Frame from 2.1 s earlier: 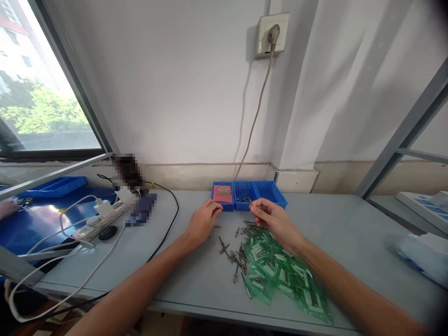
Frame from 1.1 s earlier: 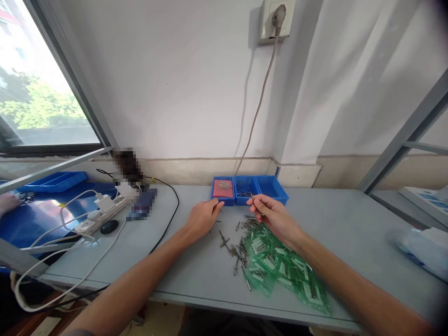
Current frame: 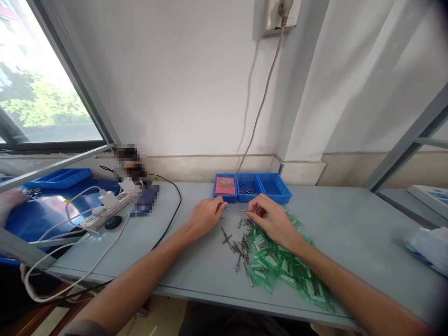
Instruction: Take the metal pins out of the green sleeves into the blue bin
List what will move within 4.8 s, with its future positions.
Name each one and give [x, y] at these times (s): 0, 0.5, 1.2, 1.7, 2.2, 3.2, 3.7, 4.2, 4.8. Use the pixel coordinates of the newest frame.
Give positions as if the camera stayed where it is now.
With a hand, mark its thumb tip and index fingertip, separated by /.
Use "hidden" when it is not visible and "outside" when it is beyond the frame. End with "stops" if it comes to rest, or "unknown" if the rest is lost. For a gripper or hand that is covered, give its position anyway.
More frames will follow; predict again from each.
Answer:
thin metal pin: [246, 211] [250, 208] [253, 200] [253, 199] [252, 198] [257, 197] [255, 195] [257, 194] [255, 197]
right hand: [249, 211]/[251, 214] [249, 207]/[255, 209] [251, 200]/[252, 203] [252, 200]/[256, 202] [252, 200]/[258, 204] [256, 196]/[258, 202] [255, 196]/[256, 204] [256, 195]/[260, 202] [253, 198]/[259, 203]

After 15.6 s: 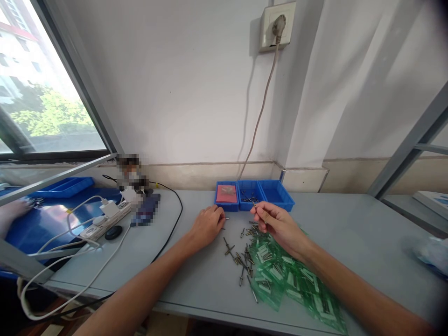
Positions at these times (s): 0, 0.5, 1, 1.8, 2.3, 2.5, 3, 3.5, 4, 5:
thin metal pin: [255, 209] [254, 205] [250, 212] [256, 207] [256, 206] [252, 207] [251, 207] [264, 205] [243, 223] [254, 213]
silver metal pin: [226, 219] [226, 218] [227, 218] [227, 218] [227, 218] [227, 219] [227, 218] [232, 220] [236, 224] [224, 232]
left hand: [223, 218]/[223, 220] [223, 218]/[222, 220] [223, 218]/[223, 220] [223, 219]/[223, 220] [223, 218]/[223, 220] [223, 218]/[223, 220] [223, 218]/[223, 220] [227, 220]/[226, 222] [238, 224]/[238, 226] [233, 229]/[232, 229]
right hand: [258, 206]/[252, 213] [256, 206]/[254, 211] [251, 213]/[255, 214] [259, 205]/[255, 212] [257, 206]/[256, 210] [254, 209]/[254, 211] [255, 209]/[253, 210] [263, 201]/[265, 203] [245, 224]/[244, 226] [259, 211]/[261, 212]

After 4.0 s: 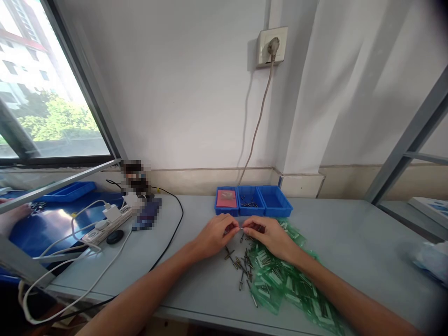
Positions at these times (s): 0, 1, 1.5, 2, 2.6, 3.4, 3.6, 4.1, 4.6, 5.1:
thin metal pin: [243, 228] [253, 218] [256, 210] [255, 211] [255, 211] [256, 207] [257, 209] stops
long metal pin: [229, 254] [229, 254] [229, 254] [229, 258] [225, 266] stops
collared metal pin: [230, 256] [230, 256] [230, 256] [230, 256] [223, 260] [219, 250] stops
silver metal pin: [235, 229] [224, 236] [219, 240] [220, 242] [231, 237] [226, 234] [227, 235] [227, 234] stops
left hand: [238, 229]/[237, 231] [233, 233]/[232, 233] [220, 222]/[215, 225] [231, 249]/[214, 236] [231, 233]/[223, 230] [231, 237]/[226, 232] [230, 239]/[231, 234] [225, 234]/[223, 232] [224, 228]/[222, 228] [230, 233]/[228, 233]
right hand: [245, 228]/[244, 231] [257, 216]/[260, 217] [258, 212]/[257, 212] [256, 213]/[255, 214] [255, 212]/[255, 214] [260, 208]/[255, 205] [260, 207]/[256, 208] [260, 208]/[257, 211] stops

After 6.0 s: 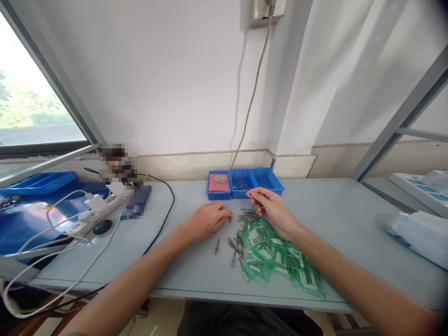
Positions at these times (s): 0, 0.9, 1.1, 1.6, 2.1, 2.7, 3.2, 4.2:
silver metal pin: [229, 218] [222, 211] [218, 209] [221, 209] [220, 210] [217, 210] [215, 212] [212, 209]
left hand: [227, 217]/[231, 218] [217, 207]/[220, 207] [222, 208]/[221, 207] [219, 211]/[222, 208] [219, 209]/[222, 210] [216, 210]/[217, 207] [214, 212]/[215, 210] [211, 212]/[211, 209]

